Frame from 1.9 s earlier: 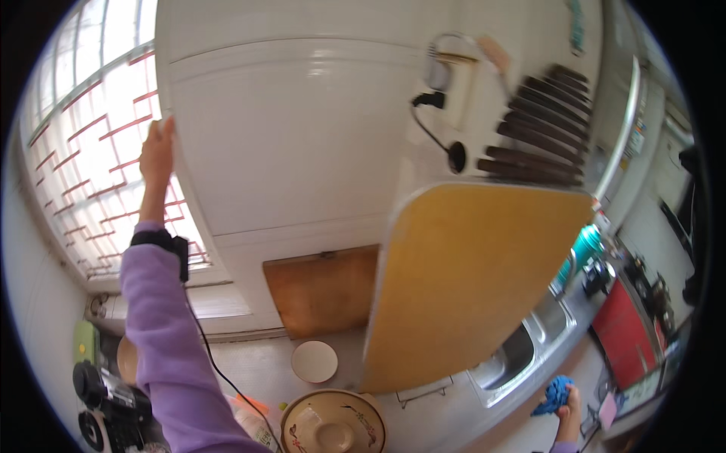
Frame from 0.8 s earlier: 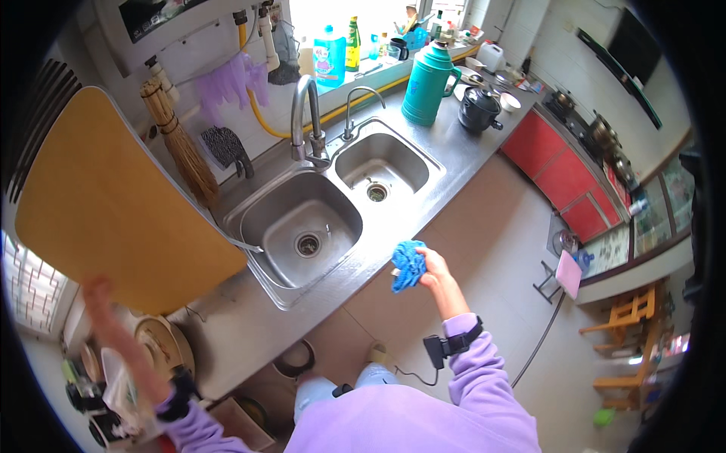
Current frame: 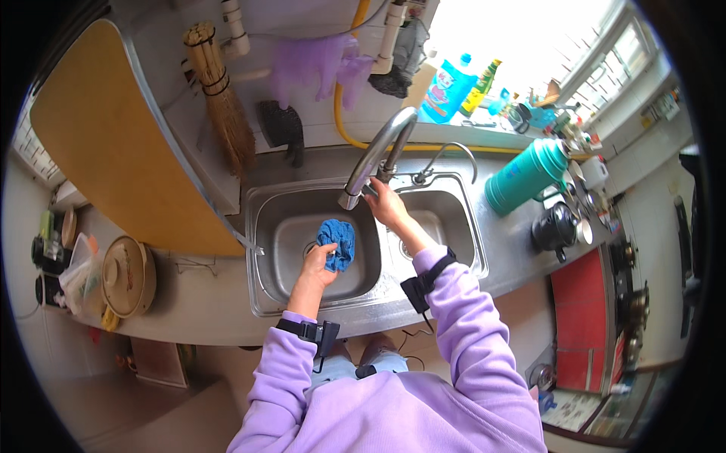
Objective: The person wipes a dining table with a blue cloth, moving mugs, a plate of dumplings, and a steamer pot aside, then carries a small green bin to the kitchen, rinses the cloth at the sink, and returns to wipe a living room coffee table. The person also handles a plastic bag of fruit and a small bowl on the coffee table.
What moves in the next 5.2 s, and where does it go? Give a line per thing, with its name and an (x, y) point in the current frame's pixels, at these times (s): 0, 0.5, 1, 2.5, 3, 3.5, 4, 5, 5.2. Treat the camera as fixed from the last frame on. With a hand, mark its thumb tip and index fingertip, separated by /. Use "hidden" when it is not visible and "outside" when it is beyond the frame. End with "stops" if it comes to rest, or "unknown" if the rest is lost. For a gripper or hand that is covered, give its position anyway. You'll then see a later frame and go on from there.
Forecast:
blue cloth: (337, 243) (334, 236) (339, 234) (343, 234) (343, 237) (343, 239) (338, 235) (328, 226) (333, 228)
left hand: (337, 243)/(339, 235) (332, 238)/(329, 228) (337, 235)/(335, 225) (312, 234)/(316, 234) (321, 215)/(335, 216) (317, 207)/(333, 219) (309, 213)/(330, 214) (308, 216)/(318, 208) (313, 232)/(331, 227)
right hand: (367, 197)/(373, 179) (359, 193)/(354, 190) (360, 198)/(355, 193) (362, 213)/(360, 221) (327, 224)/(328, 224) (340, 214)/(338, 221) (322, 225)/(330, 226) (329, 228)/(334, 219) (340, 211)/(334, 203)

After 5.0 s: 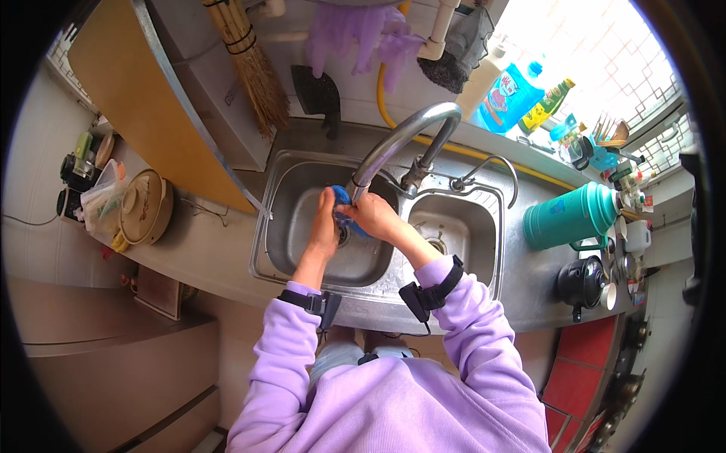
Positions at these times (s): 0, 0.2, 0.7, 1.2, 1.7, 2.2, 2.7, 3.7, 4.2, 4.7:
blue cloth: (344, 208) (349, 211) (354, 235) (350, 230) (345, 224) (350, 227) (353, 237) (358, 234) (348, 223) (355, 220)
left hand: (325, 192)/(340, 187) (329, 210)/(350, 209) (340, 205)/(357, 208) (329, 202)/(348, 204) (330, 205)/(355, 206) (335, 212)/(353, 208) (339, 202)/(354, 208) (338, 199)/(356, 205) (325, 210)/(323, 209) (328, 240)/(324, 237)
right hand: (343, 210)/(351, 203) (358, 196)/(355, 186) (346, 201)/(350, 208) (337, 206)/(344, 215) (348, 249)/(347, 244) (389, 201)/(384, 204) (344, 208)/(352, 215) (350, 198)/(357, 209) (377, 201)/(382, 188) (373, 205)/(370, 203)

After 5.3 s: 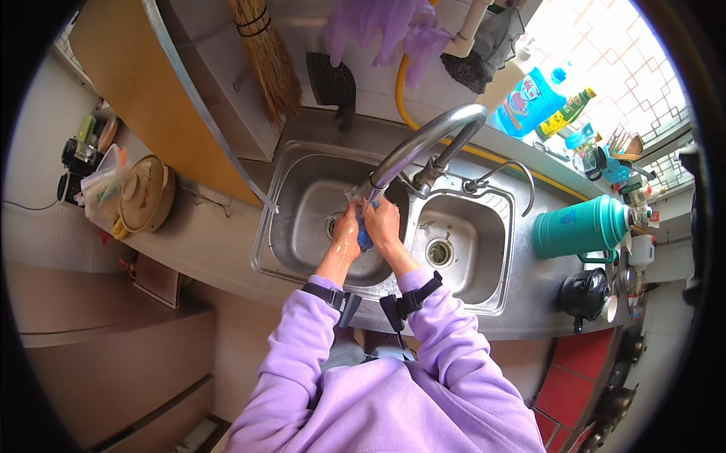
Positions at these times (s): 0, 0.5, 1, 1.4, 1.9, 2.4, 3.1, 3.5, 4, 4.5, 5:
blue cloth: (363, 230) (366, 225) (368, 230) (359, 223) (336, 210) (365, 222) (356, 221) (349, 220) (371, 220) (340, 217) (339, 224)
left hand: (350, 200)/(364, 206) (323, 201)/(338, 208) (356, 200)/(371, 205) (332, 189)/(349, 197) (358, 203)/(367, 206) (351, 193)/(367, 201) (345, 204)/(358, 208) (346, 183)/(363, 193) (341, 188)/(354, 195) (340, 185)/(355, 196) (322, 184)/(334, 187)
right hand: (362, 197)/(364, 202) (398, 202)/(391, 213) (368, 181)/(372, 198) (374, 199)/(379, 210) (343, 200)/(353, 204) (376, 184)/(380, 198) (340, 192)/(349, 197) (360, 178)/(363, 187) (333, 212)/(339, 191) (359, 187)/(362, 192) (335, 198)/(344, 200)

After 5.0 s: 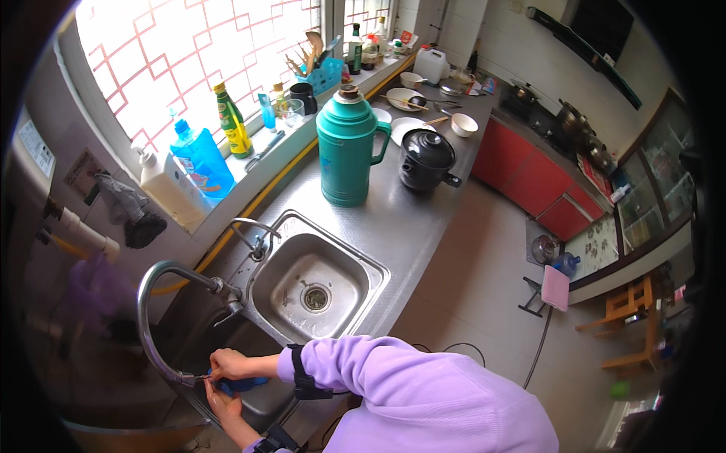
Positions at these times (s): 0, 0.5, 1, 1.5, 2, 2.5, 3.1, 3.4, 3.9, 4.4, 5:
blue cloth: (238, 383) (237, 379) (236, 382) (235, 384) (230, 362) (239, 377) (250, 379) (220, 375) (244, 368) (233, 373) (260, 297)
left hand: (202, 378)/(210, 369) (215, 384)/(222, 377) (207, 360)/(222, 348) (191, 378)/(207, 365) (212, 383)/(223, 371) (219, 377)/(226, 359) (221, 368)/(231, 357) (231, 388)/(249, 381) (222, 369)/(240, 355) (220, 365)/(224, 362) (285, 298)/(287, 304)
right hand: (213, 379)/(219, 371) (211, 374)/(213, 364) (194, 365)/(206, 365) (215, 374)/(215, 364) (226, 364)/(227, 355) (224, 375)/(217, 364) (215, 369)/(226, 366) (223, 380)/(226, 374) (235, 365)/(234, 359) (207, 327)/(212, 321) (249, 289)/(252, 291)

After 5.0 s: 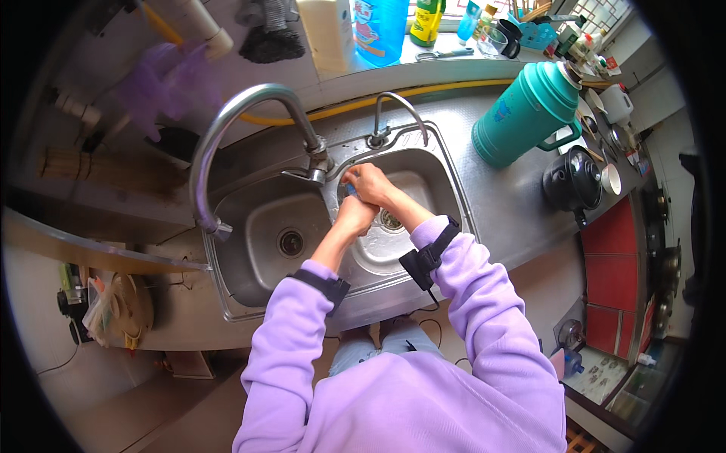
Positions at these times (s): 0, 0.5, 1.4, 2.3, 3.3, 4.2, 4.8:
blue cloth: (351, 190) (424, 191) hidden (387, 207) hidden outside outside
left hand: (376, 208)/(373, 215) (428, 169)/(436, 197) (427, 198)/(407, 209) (385, 219)/(380, 207) (540, 435)/(544, 429) outside outside
right hand: (345, 175)/(346, 178) (429, 158)/(411, 152) (424, 183)/(421, 187) (471, 312)/(503, 293) outside outside outside

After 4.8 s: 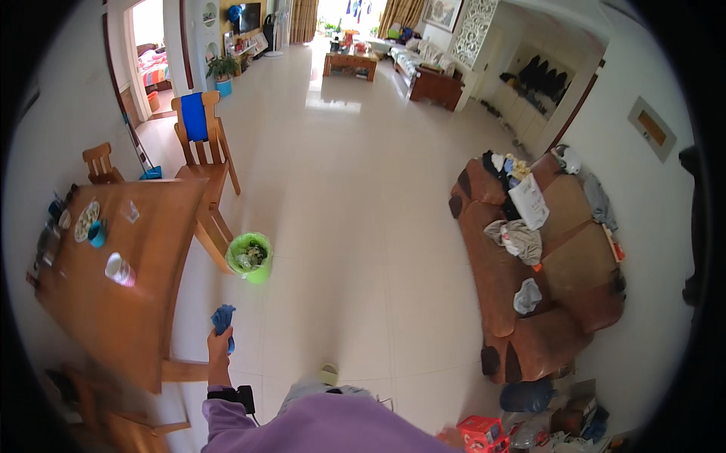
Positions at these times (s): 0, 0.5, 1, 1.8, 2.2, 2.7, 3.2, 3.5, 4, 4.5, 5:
blue cloth: (223, 324) (235, 189) (285, 117) (349, 63) (333, 59) (379, 45) (387, 42) (391, 39) (390, 39) (384, 37) (378, 39)
left hand: (230, 328)/(227, 327) (240, 187)/(238, 191) (285, 114)/(285, 117) (346, 61)/(349, 62) (331, 57)/(333, 58) (379, 45)/(378, 45) (387, 40)/(386, 41) (387, 38)/(388, 38) (390, 38)/(390, 39) (384, 36)/(384, 37) (378, 40)/(378, 41)
right hand: (441, 424)/(439, 424) (427, 280)/(427, 280) (419, 178)/(418, 182) (417, 132)/(416, 134) (403, 75)/(403, 77) (413, 72)/(413, 74) (388, 41)/(388, 43) (396, 42)/(396, 42) (390, 38)/(391, 39) (391, 38)/(390, 39) (380, 39)/(380, 39)

